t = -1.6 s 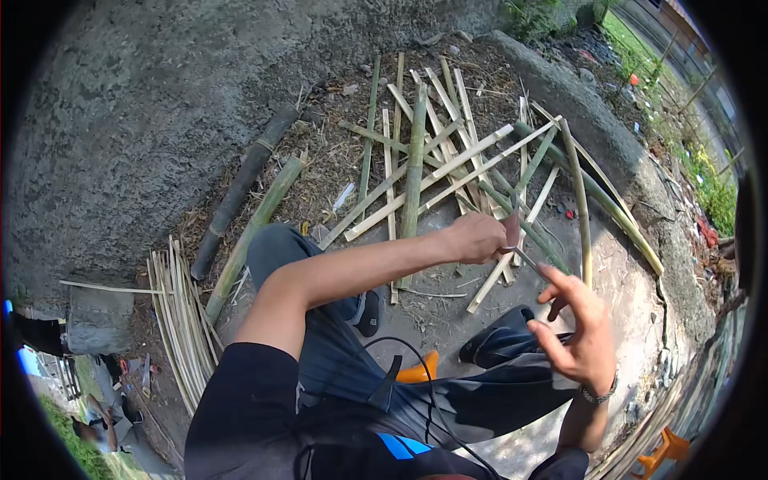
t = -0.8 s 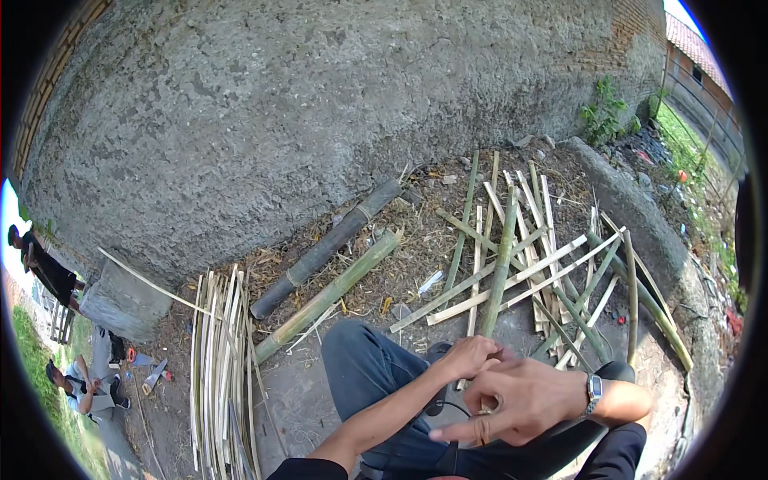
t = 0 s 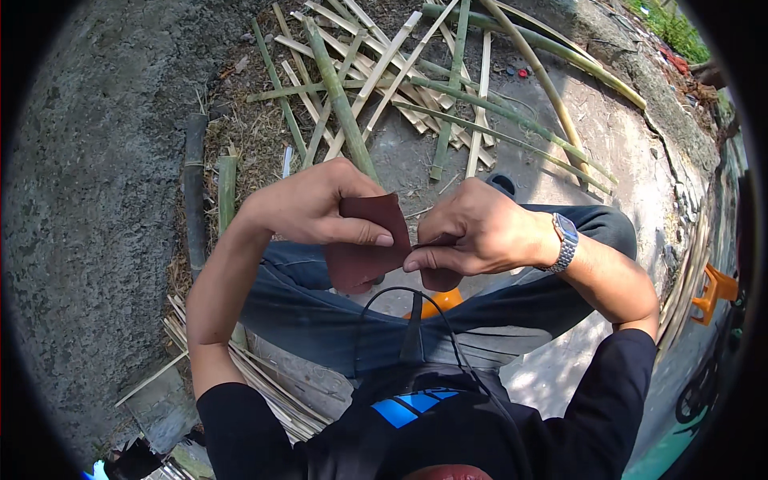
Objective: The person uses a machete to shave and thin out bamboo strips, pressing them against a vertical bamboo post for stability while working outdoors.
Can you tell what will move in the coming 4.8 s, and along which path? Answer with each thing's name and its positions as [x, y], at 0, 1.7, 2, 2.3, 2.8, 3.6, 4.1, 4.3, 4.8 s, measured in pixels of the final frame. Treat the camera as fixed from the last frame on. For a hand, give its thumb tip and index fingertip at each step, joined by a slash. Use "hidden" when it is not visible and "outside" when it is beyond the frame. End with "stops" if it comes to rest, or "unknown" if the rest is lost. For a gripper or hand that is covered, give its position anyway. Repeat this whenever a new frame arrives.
reddish-brown sandpaper: [390, 246] [644, 464] hidden hidden hidden hidden hidden hidden hidden
thick green bamboo section: [340, 102] [340, 102] [340, 102] [340, 102] [340, 102] [340, 102] [340, 102] [343, 114] [321, 54]
left hand: [386, 241]/[383, 230] [453, 194]/[456, 155] [390, 179]/[381, 156] [396, 199]/[391, 171] [387, 201]/[383, 175] [383, 174]/[377, 156] [369, 164]/[343, 163] [367, 153]/[352, 160] [343, 127]/[350, 144]

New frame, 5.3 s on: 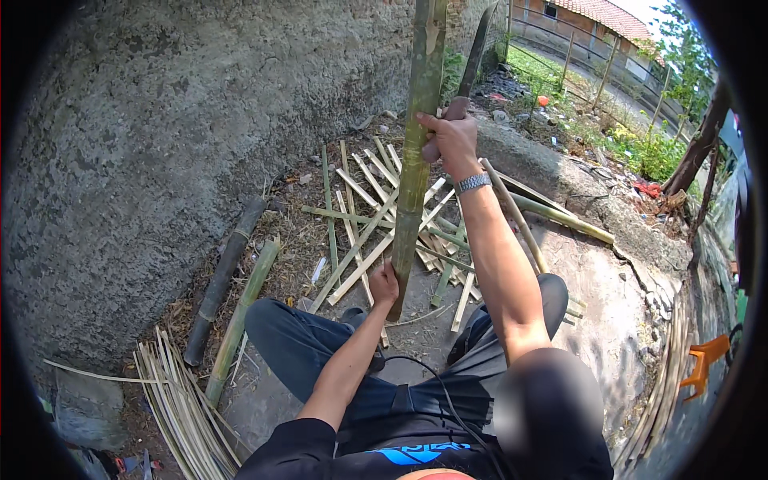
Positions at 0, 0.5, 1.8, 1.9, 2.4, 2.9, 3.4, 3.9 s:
thick green bamboo section: [415, 162] [406, 177] [356, 210] [361, 212] [327, 222] [342, 214] [403, 181] [407, 180]
machete with wooden handle: [467, 84] [443, 134] [544, 204] [558, 205] [589, 227] [583, 216] [486, 143] [488, 148]
left hand: [384, 257]/[389, 269] [397, 117]/[386, 103] [282, 101]/[275, 96] [287, 101]/[285, 94] [234, 130]/[233, 123] [260, 116]/[257, 109] [395, 102]/[391, 92] [402, 104]/[398, 93]
right hand: [418, 110]/[437, 113] [404, 186]/[420, 179] [536, 221]/[529, 237] [549, 226]/[540, 238] [574, 244]/[557, 249] [573, 245]/[548, 249] [503, 175]/[497, 203] [506, 181]/[508, 204]

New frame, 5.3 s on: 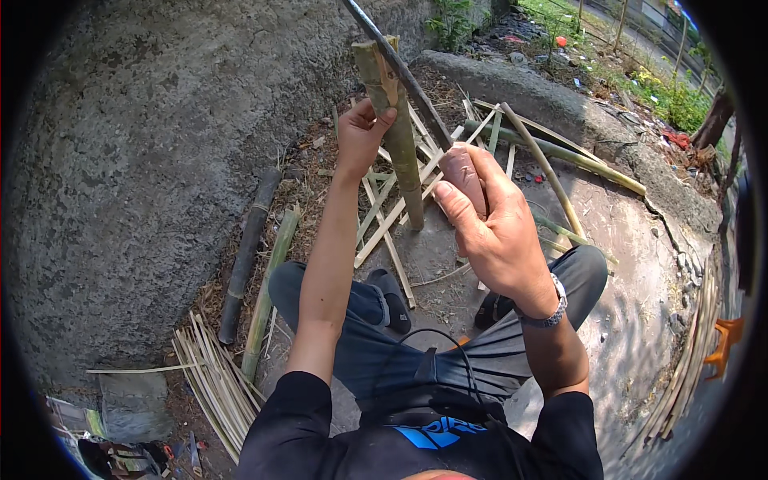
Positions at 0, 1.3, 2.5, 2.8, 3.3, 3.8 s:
thick green bamboo section: [400, 144] [419, 162] [431, 162] [397, 145] [368, 159] [378, 167]
machete with wooden handle: [420, 98] [512, 90] [488, 108] [441, 121] [414, 136] [427, 144]
left hand: [389, 103]/[391, 95] [329, 54]/[325, 56] [345, 128]/[324, 118] [301, 74]/[308, 62] [295, 8]/[344, 34] outside/[357, 5]
right hand: [443, 186]/[450, 156] [530, 93]/[537, 101] [507, 124]/[521, 126] [475, 159]/[488, 159] [449, 178]/[462, 182] [453, 184]/[464, 191]

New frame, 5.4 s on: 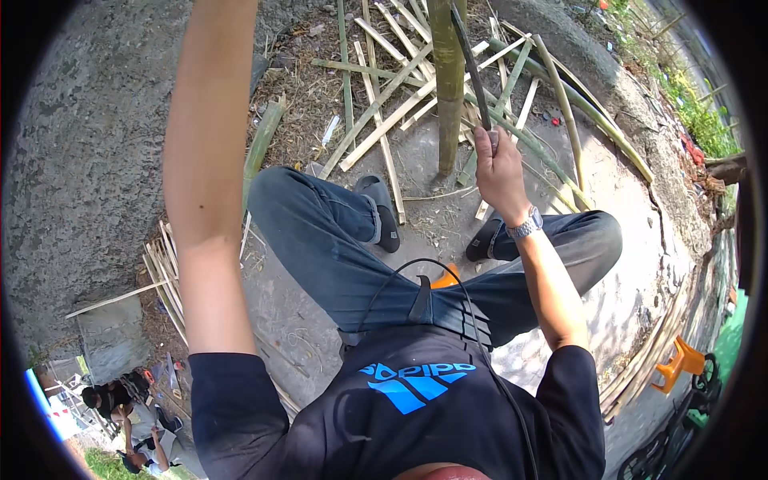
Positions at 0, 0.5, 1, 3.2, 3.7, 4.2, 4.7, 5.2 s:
thick green bamboo section: hidden [422, 61] [433, 55] [454, 84] [404, 58] [429, 56] [409, 66] [402, 65]
machete with wooden handle: [473, 72] [463, 82] [452, 97] [483, 133] [454, 128] [456, 138] [436, 151] [440, 118]
right hand: [480, 123]/[486, 137] [489, 137]/[494, 161] [456, 154]/[458, 182] [488, 207]/[486, 225] [486, 204]/[492, 227] [462, 221]/[464, 243] [447, 227]/[456, 236] [471, 188]/[482, 220]

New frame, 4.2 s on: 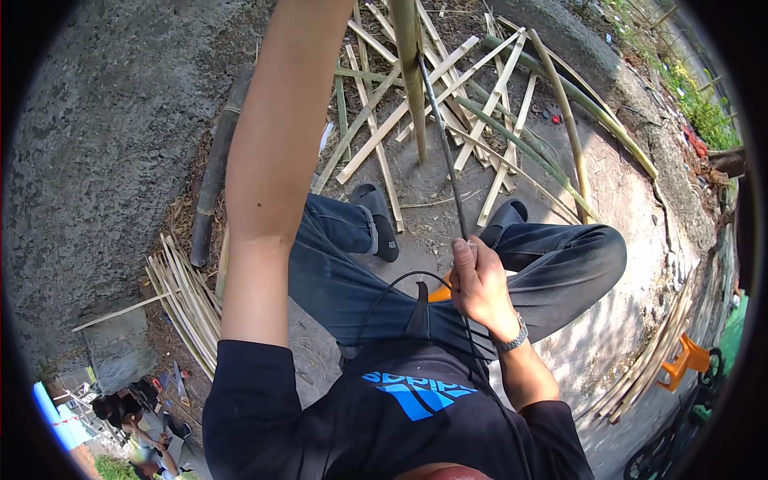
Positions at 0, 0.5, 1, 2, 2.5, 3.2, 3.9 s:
thick green bamboo section: [410, 66] [386, 82] [382, 78] [420, 76] [408, 72] [392, 67] [399, 61]
machete with wooden handle: [446, 150] [426, 165] [427, 131] [452, 117] [469, 119] [446, 135] [423, 131]
right hand: [454, 240]/[457, 260] [439, 245]/[450, 252] [462, 206]/[475, 237] [463, 158]/[472, 189] [465, 156]/[470, 172] [476, 177]/[470, 199] [431, 180]/[428, 208]

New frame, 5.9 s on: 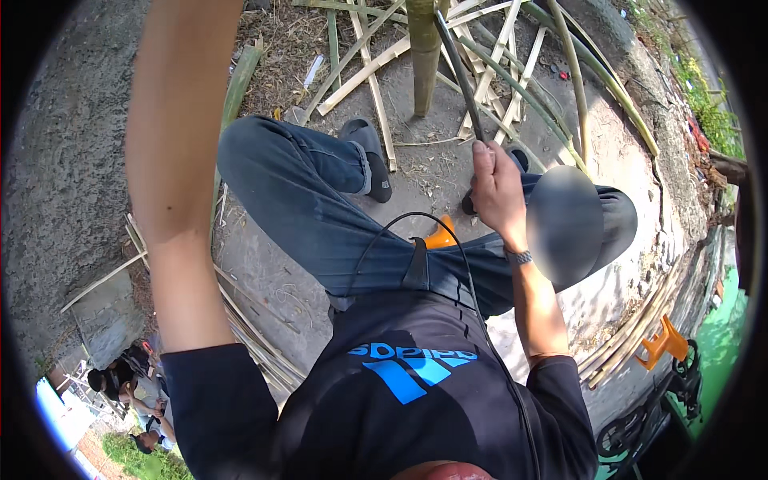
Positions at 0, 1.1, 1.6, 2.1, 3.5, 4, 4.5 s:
thick green bamboo section: hidden [428, 5] [423, 15] [469, 59] [381, 12] [379, 23] [398, 42]
machete with wooden handle: [463, 84] [446, 85] [452, 84] [502, 86] [419, 103] [423, 87] [426, 85]
right hand: [486, 144]/[484, 155] [438, 142]/[442, 174] [460, 144]/[465, 169] [513, 162]/[510, 177] [439, 166]/[444, 189] [457, 147]/[467, 173] [449, 137]/[463, 171]

